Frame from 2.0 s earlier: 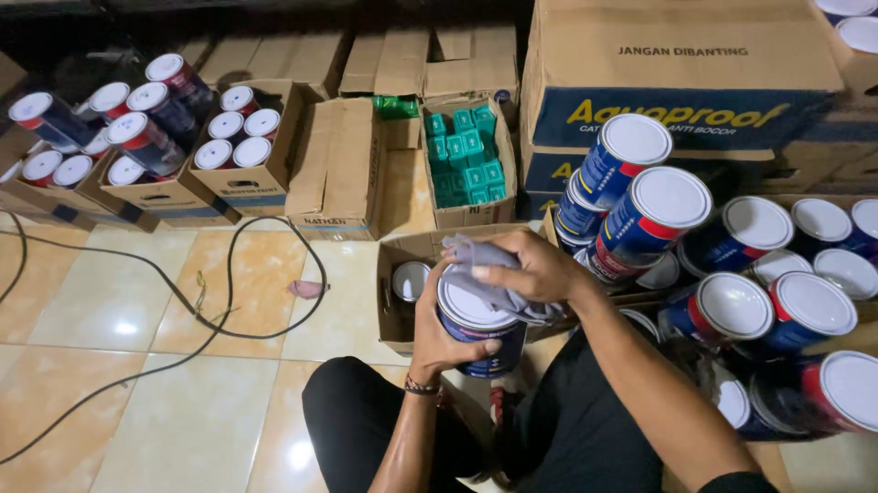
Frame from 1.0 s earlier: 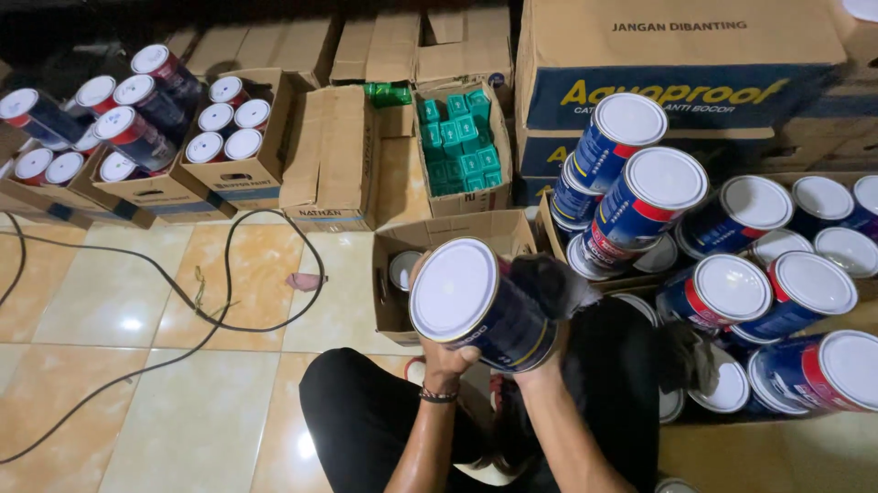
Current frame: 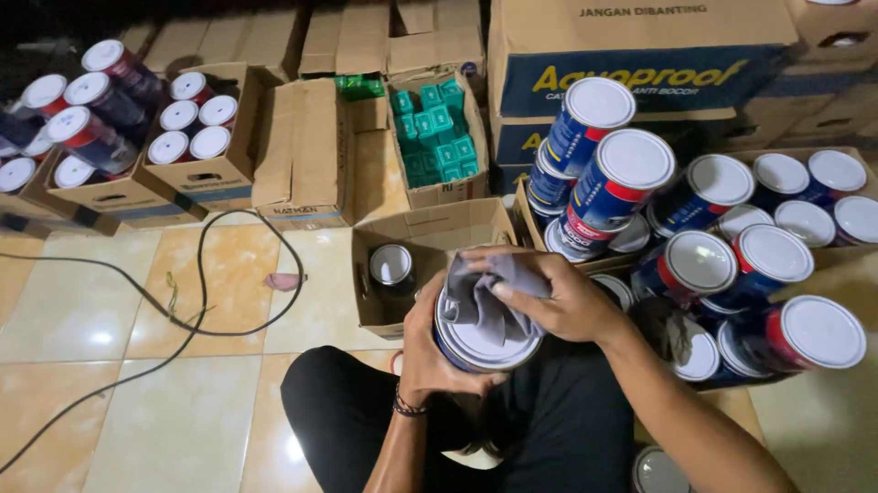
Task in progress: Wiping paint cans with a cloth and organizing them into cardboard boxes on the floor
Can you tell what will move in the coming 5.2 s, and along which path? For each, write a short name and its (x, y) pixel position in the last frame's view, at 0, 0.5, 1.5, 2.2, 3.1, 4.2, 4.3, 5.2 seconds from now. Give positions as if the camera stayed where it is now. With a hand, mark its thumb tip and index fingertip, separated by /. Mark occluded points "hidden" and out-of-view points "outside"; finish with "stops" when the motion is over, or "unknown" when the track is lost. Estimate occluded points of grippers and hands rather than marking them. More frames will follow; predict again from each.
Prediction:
gray-purple wiping cloth: (491, 294) (835, 460) (737, 491) (787, 486) (458, 239) (424, 277) (427, 260) (432, 246)
blue and red paint can with white lid: (486, 333) (778, 414) (701, 464) (663, 441) stops
blue and red paint can with white lid: (392, 267) (392, 267) (392, 267) (392, 267) (392, 267) (398, 285) (398, 272) (458, 301)
left hand: (503, 384)/(457, 272) (756, 476)/(750, 344) (676, 455)/(680, 433) (690, 445)/(678, 442) (379, 246)/(423, 202) (391, 282)/(389, 294) (396, 278)/(384, 285) (466, 346)/(452, 267)
right hand: (497, 290)/(472, 272) (862, 468)/(805, 414) (722, 477)/(721, 480) (773, 478)/(788, 487) (432, 251)/(440, 241) (400, 270)/(436, 282) (411, 262)/(445, 272) (437, 276)/(433, 250)

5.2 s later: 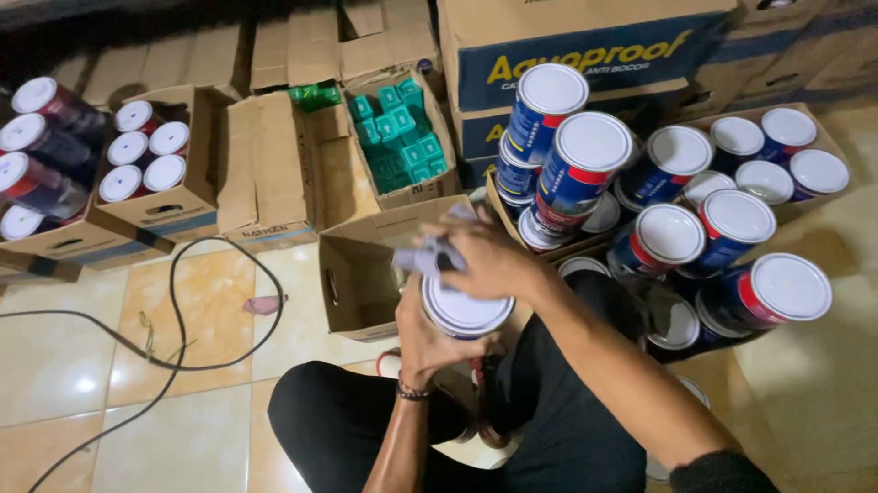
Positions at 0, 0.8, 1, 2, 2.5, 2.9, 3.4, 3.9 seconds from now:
gray-purple wiping cloth: (434, 251) (522, 274) (545, 321) hidden hidden hidden hidden hidden
blue and red paint can with white lid: (466, 301) (458, 325) (462, 305) (367, 243) (379, 273) (364, 274) (353, 280) (353, 280)
left hand: (482, 347)/(456, 269) (452, 371)/(400, 275) (453, 361)/(396, 274) (406, 273)/(327, 223) (380, 281)/(378, 296) (369, 288)/(370, 305) (379, 302)/(382, 320) (436, 233)/(444, 237)
right hand: (443, 281)/(435, 254) (509, 297)/(493, 284) (528, 349)/(517, 332) (396, 216)/(408, 219) (369, 268)/(396, 270) (372, 271)/(389, 269) (398, 319)/(418, 320) (479, 214)/(475, 215)

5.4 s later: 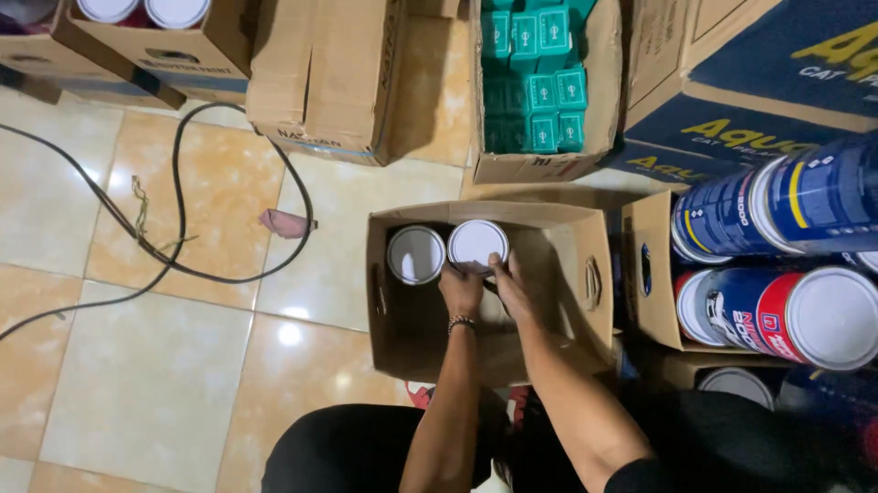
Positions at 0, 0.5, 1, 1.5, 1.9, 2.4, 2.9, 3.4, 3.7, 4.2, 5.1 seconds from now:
blue and red paint can with white lid: (830, 194) (830, 194) outside (633, 237) (554, 249) (549, 250) (532, 233) (552, 235) stops
blue and red paint can with white lid: (789, 316) (789, 316) (789, 316) (789, 316) (789, 316) (789, 316) (789, 316) (789, 316) (824, 286) (659, 306) (444, 295)
left hand: (464, 266)/(461, 272) (482, 258)/(478, 263) outside/(820, 119) (628, 277)/(584, 233) (549, 264)/(540, 279) (541, 238)/(531, 270) (529, 248)/(519, 259) (737, 246)/(712, 247) (813, 282)/(748, 255) (639, 319)/(583, 276) (446, 297)/(428, 304)
right hand: (489, 249)/(503, 248) (540, 245)/(539, 246) outside (654, 247)/(669, 235) (562, 253)/(572, 254) (555, 236)/(560, 263) (543, 250)/(545, 255) (783, 279)/(762, 293) (856, 281)/outside (680, 292)/(686, 291) (459, 289)/(461, 271)

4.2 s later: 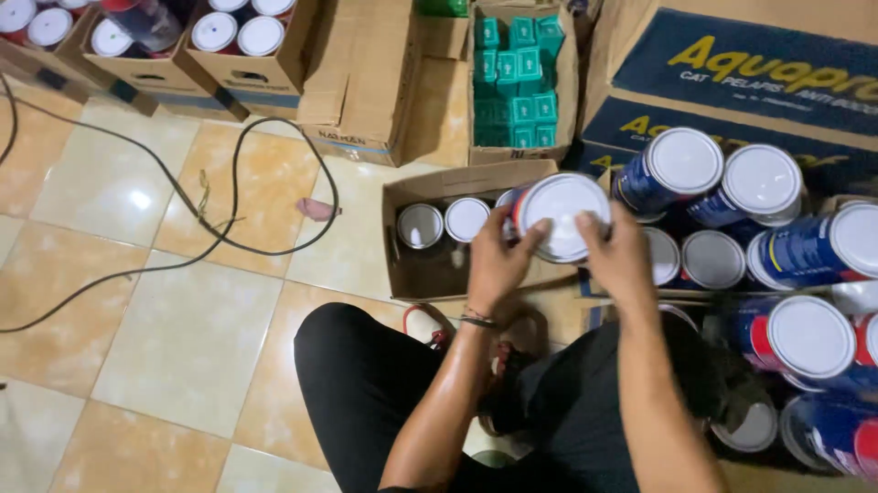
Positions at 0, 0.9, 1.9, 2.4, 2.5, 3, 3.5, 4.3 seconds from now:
blue and red paint can with white lid: (560, 218) (439, 269) (427, 272) stops
blue and red paint can with white lid: (671, 163) (671, 163) (671, 163) (694, 163) (685, 163) (565, 194) (488, 257) (474, 276)
left hand: (544, 224)/(517, 208) (440, 269)/(426, 278) (588, 218)/(579, 217) (665, 158)/(646, 151) (653, 161)/(636, 154) (526, 189)/(511, 181) (468, 248)/(463, 263) (499, 259)/(496, 256)
right hand: (580, 214)/(594, 222) (453, 268)/(456, 255) (683, 203)/(676, 213) (704, 174)/(691, 193) (698, 174)/(682, 192) (587, 197)/(582, 209) (500, 247)/(514, 252) (564, 263)/(571, 279)

